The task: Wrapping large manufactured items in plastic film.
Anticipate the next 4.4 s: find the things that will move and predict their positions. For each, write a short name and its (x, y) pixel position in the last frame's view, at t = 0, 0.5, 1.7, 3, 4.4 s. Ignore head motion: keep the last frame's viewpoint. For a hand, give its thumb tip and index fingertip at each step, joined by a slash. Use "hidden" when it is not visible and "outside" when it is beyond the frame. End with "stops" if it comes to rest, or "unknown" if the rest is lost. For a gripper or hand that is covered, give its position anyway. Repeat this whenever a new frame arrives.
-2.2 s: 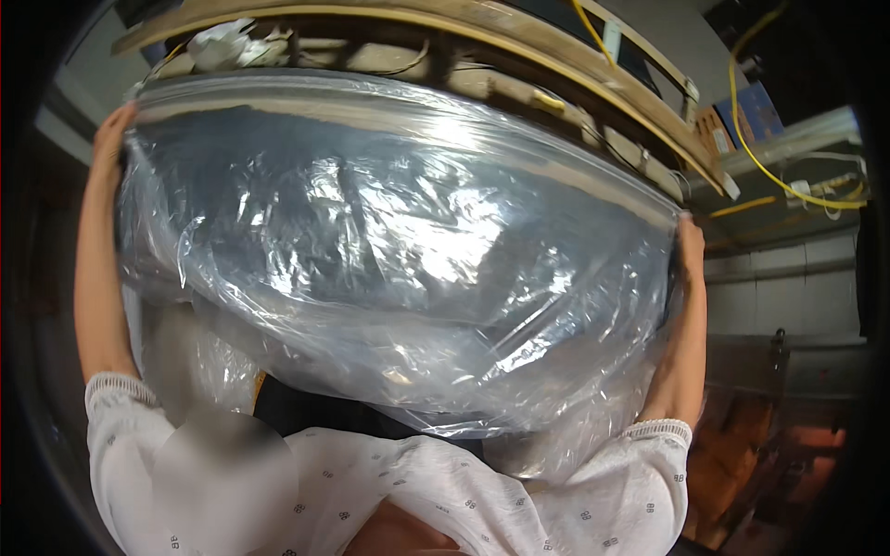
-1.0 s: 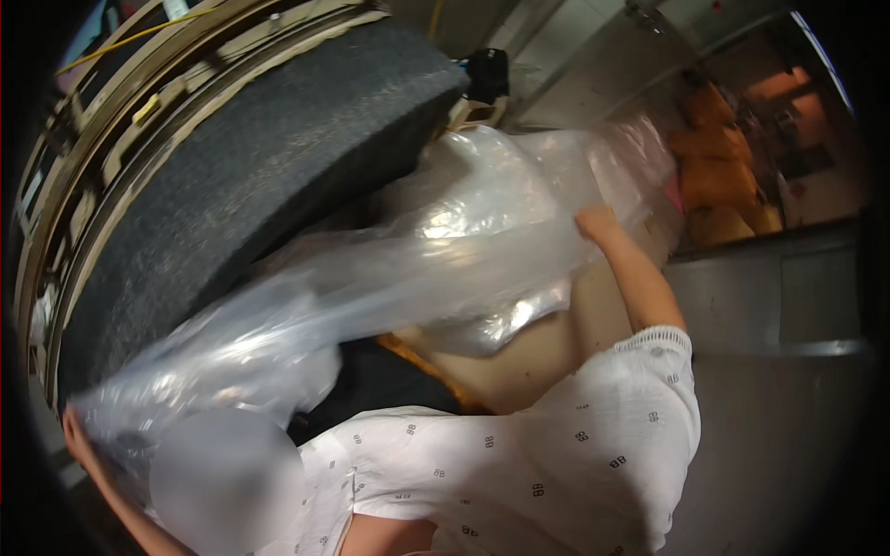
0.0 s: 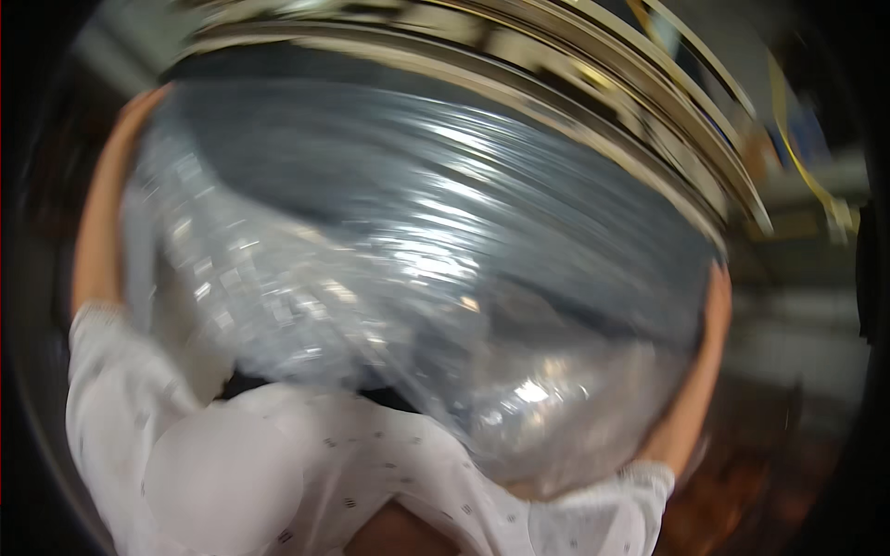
large clear plastic film sheet: (403, 250) (286, 221) (330, 363) (442, 243) (436, 216)
left hand: (123, 104)/(127, 101) (165, 67)/(166, 72) (167, 63)/(168, 60) (129, 108)/(130, 102) (171, 37)/(174, 34)
right hand: (700, 250)/(697, 241) (413, 111)/(415, 102) outside/(702, 546) (680, 232)/(684, 236) (703, 194)/(703, 206)

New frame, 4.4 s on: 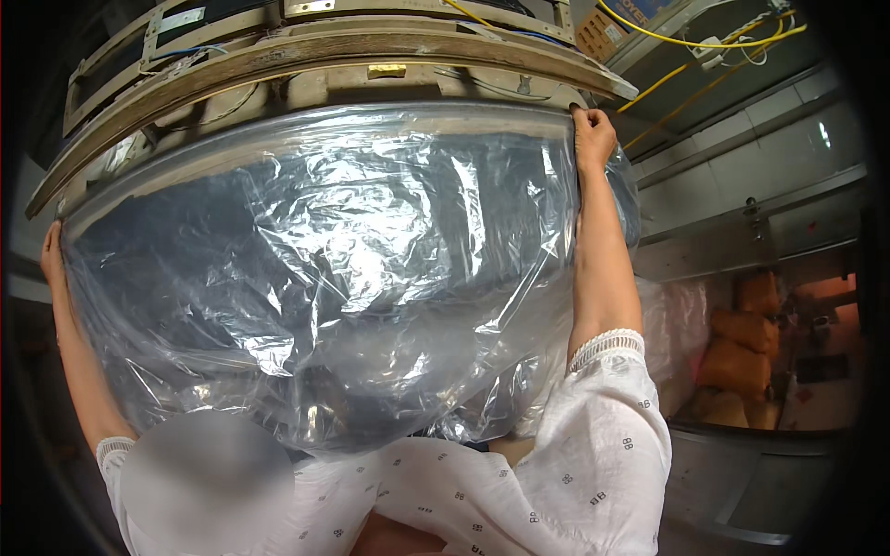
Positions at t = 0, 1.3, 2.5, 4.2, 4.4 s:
large clear plastic film sheet: (341, 271) (375, 331) (401, 301) (208, 361) (243, 346)
left hand: (54, 226)/(56, 220) (132, 166)/(135, 145) (57, 354)/(59, 354) (79, 247)/(79, 246) (72, 251)/(73, 247)
right hand: (575, 110)/(582, 120) (575, 215)/(576, 227) (619, 187)/(621, 180) (118, 381)/(120, 362) (502, 301)/(464, 283)

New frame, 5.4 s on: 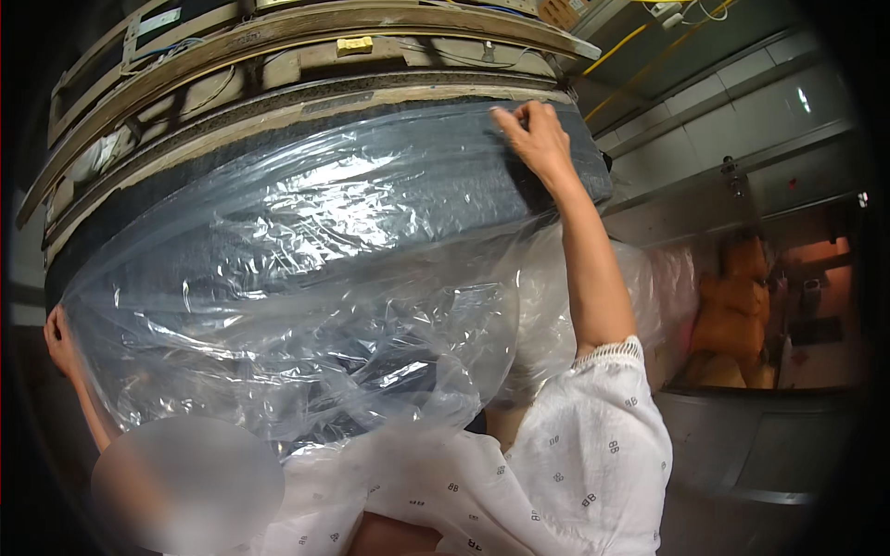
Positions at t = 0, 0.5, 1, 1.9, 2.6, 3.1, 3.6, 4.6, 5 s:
large clear plastic film sheet: (320, 278) (303, 280) (291, 316) (296, 272) (297, 252) (287, 249) (268, 293) (407, 283) (413, 243)
right hand: (504, 121)/(524, 124) (475, 131)/(483, 132) (448, 112)/(459, 111) (497, 73)/(501, 76) (521, 70)/(533, 80) (519, 88)/(515, 95) (415, 156)/(412, 148) (474, 197)/(440, 173) (527, 147)/(527, 137)

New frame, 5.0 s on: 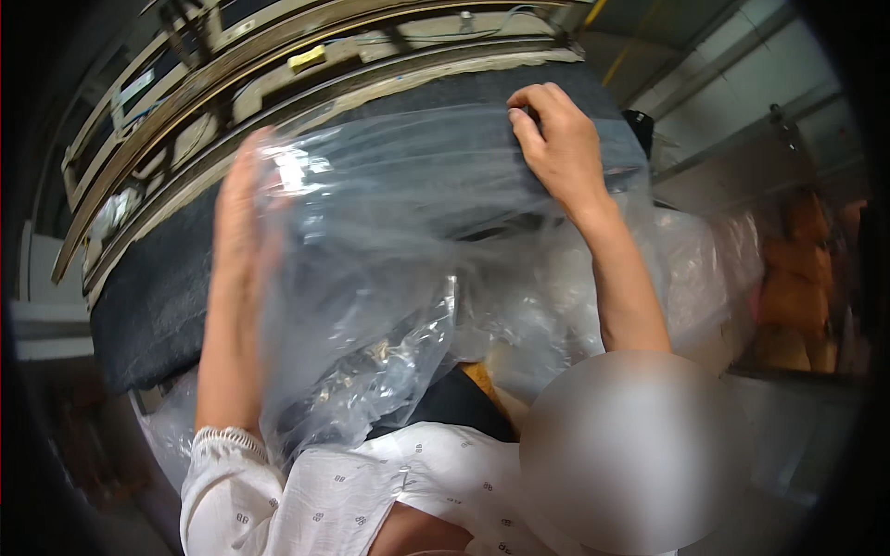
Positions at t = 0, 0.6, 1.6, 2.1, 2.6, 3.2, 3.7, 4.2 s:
large clear plastic film sheet: (389, 257) (275, 351) (267, 317) (357, 259) (333, 283) (303, 321) (237, 352) (307, 312)
left hand: (252, 148)/(262, 138) (95, 289)/(92, 280) (99, 302)/(96, 295) (103, 333)/(99, 331) (73, 369)/(69, 366) (84, 328)/(85, 328) (84, 321)/(84, 317) (87, 317)/(90, 313)
right hand: (513, 120)/(514, 108) (416, 237)/(414, 191) (521, 175)/(501, 163) (669, 26)/(677, 32) (573, 89)/(570, 85) (371, 409)/(353, 375) (737, 346)/(613, 151) (727, 253)/(730, 226)

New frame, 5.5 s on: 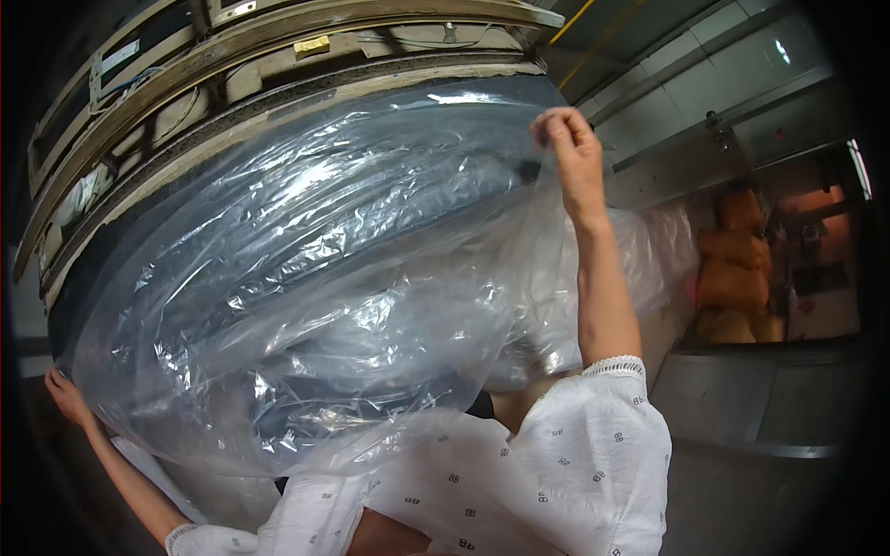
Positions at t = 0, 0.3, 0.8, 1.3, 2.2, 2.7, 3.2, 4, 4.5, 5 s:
large clear plastic film sheet: (320, 285) (305, 294) (341, 321) (243, 293) (247, 258) (242, 265) (288, 285) (405, 260) (375, 221) (330, 287)
right hand: (546, 120)/(541, 120) (474, 94)/(478, 92) (456, 111)/(459, 97) (529, 21)/(530, 15) (528, 53)/(543, 56) (550, 40)/(533, 42) (550, 291)/(547, 285) (541, 241)/(535, 240) (552, 73)/(556, 72) (443, 97)/(451, 95)

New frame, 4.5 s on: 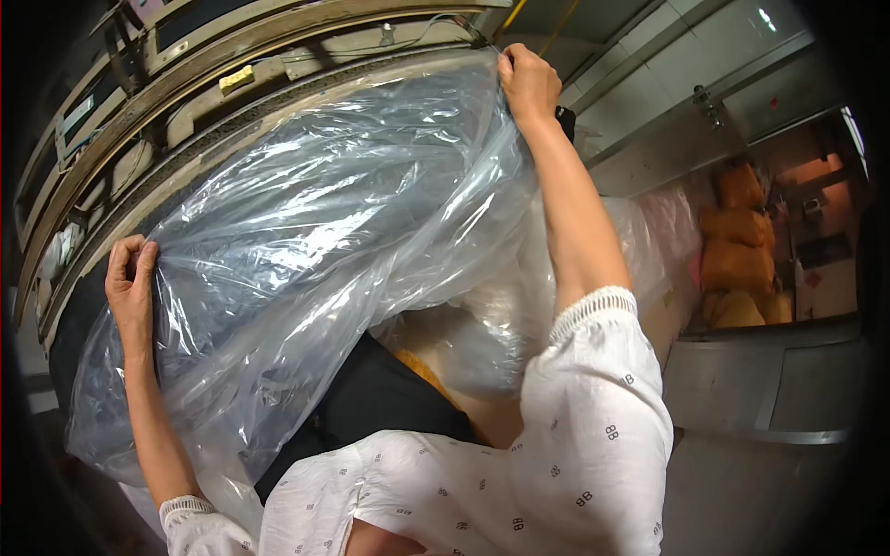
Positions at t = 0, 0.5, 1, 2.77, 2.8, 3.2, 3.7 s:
large clear plastic film sheet: (313, 250) (272, 323) (297, 340) (202, 297) (205, 301) (198, 390) (236, 419)
left hand: (148, 250)/(146, 252) (117, 476)/(115, 474) (184, 480)/(184, 476) (46, 347)/(47, 338) (44, 364)/(45, 353) (62, 402)/(52, 389) (247, 355)/(241, 339)
right hand: (503, 61)/(509, 59) (377, 107)/(388, 102) (348, 115)/(354, 101) (342, 92)/(361, 97) (340, 103)/(357, 107) (266, 251)/(265, 256) (290, 365)/(261, 337)

